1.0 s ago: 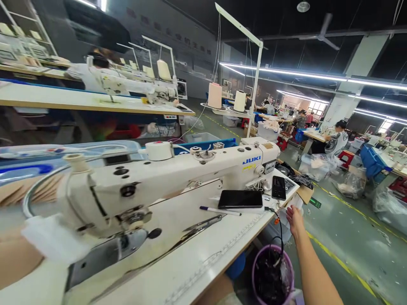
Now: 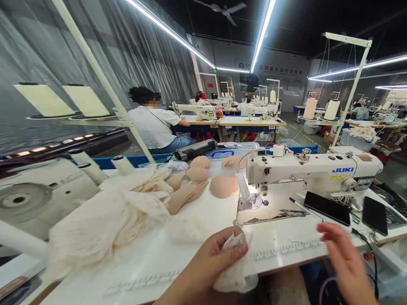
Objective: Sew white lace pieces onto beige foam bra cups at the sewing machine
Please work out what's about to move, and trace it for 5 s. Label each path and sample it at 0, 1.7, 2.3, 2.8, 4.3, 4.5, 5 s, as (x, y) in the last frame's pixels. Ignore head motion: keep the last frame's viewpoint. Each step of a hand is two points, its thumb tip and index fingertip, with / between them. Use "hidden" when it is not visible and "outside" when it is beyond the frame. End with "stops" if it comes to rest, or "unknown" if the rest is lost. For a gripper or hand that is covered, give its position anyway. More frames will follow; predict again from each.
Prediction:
sheer white lace cup piece: (234, 261) (224, 243) (219, 251) (223, 228) (247, 222) (247, 220) (248, 218)
white lace piece: (186, 230) hidden hidden (180, 254) hidden hidden hidden
right hand: (329, 243)/(318, 227) (243, 212)/(248, 220) (235, 235)/(238, 233) (242, 215)/(237, 221) (257, 220)/(250, 224) (258, 218)/(249, 222) (259, 216)/(253, 219)

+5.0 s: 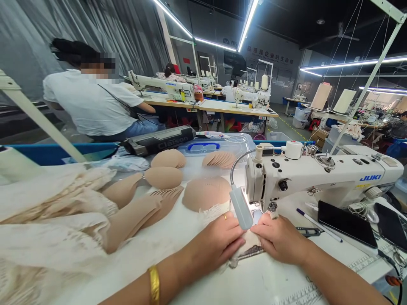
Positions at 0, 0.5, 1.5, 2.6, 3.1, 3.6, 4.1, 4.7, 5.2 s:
black thread snips: (308, 231) (308, 231) (308, 231) (308, 231) (308, 231) (308, 231) (308, 231) (280, 253) (283, 222)
sheer white lace cup piece: (247, 240) (249, 239) (237, 228) (224, 221) (219, 226) (240, 232) (224, 225) (223, 224) (216, 216)
right hand: (263, 235)/(254, 240) (264, 232)/(258, 238) (260, 227)/(252, 227) (264, 216)/(260, 222) (260, 252)/(262, 262) (262, 212)/(269, 217) (291, 274)/(290, 282) (277, 258)/(283, 257) (282, 226)/(283, 225)

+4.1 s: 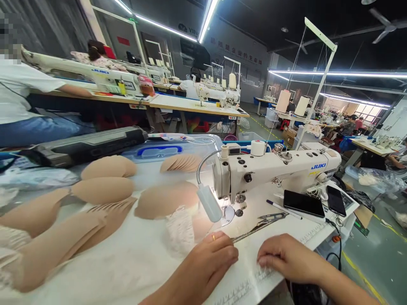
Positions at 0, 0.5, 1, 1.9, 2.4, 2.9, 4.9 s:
black thread snips: (272, 219) (249, 240) (253, 215) (261, 206) stops
sheer white lace cup piece: (191, 229) (190, 228) (181, 222) (183, 222) (181, 222) (190, 219) (207, 233)
left hand: (231, 253)/(236, 266) (228, 242)/(233, 251) (212, 225)/(201, 235) (217, 217)/(212, 233) (216, 218)/(217, 232) (213, 216)/(217, 227) (212, 237)/(220, 240)
right hand: (260, 256)/(259, 262) (248, 246)/(253, 245) (253, 219)/(254, 218) (227, 214)/(229, 217) (223, 217)/(228, 218) (224, 214)/(231, 220) (235, 236)/(223, 239)

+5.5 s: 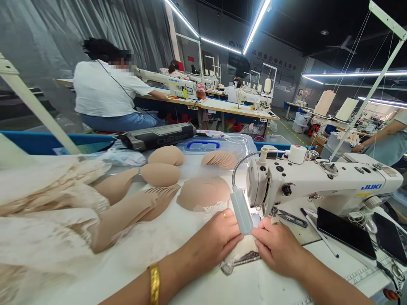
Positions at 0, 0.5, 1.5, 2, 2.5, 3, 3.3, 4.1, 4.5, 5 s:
black thread snips: (293, 219) (293, 219) (246, 277) (246, 286) (245, 288) (289, 254) (301, 252) stops
sheer white lace cup piece: (242, 246) (241, 247) (210, 288) (210, 297) (216, 299) (215, 300) (210, 299) outside outside outside
left hand: (242, 232)/(250, 236) (241, 222)/(241, 234) (200, 299)/(218, 291) outside outside outside/(220, 301) outside/(216, 298) outside/(237, 288) outside/(253, 292) outside/(249, 281)
right hand: (260, 239)/(252, 242) (261, 238)/(256, 242) (247, 275)/(255, 279) (243, 279)/(255, 288) (247, 282)/(252, 291) (272, 268)/(271, 250) outside unknown

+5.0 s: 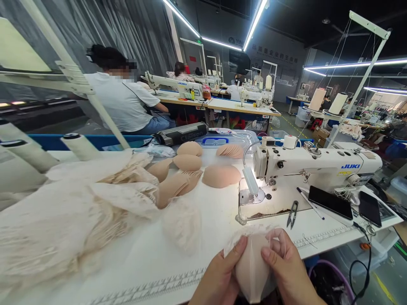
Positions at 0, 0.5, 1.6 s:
sheer white lace cup piece: (252, 261) (252, 253) (247, 221)
left hand: (252, 237)/(254, 226) (253, 234)/(252, 223) (249, 209)/(248, 205)
right hand: (265, 249)/(268, 243) (265, 239)/(266, 239) (258, 212)/(260, 216)

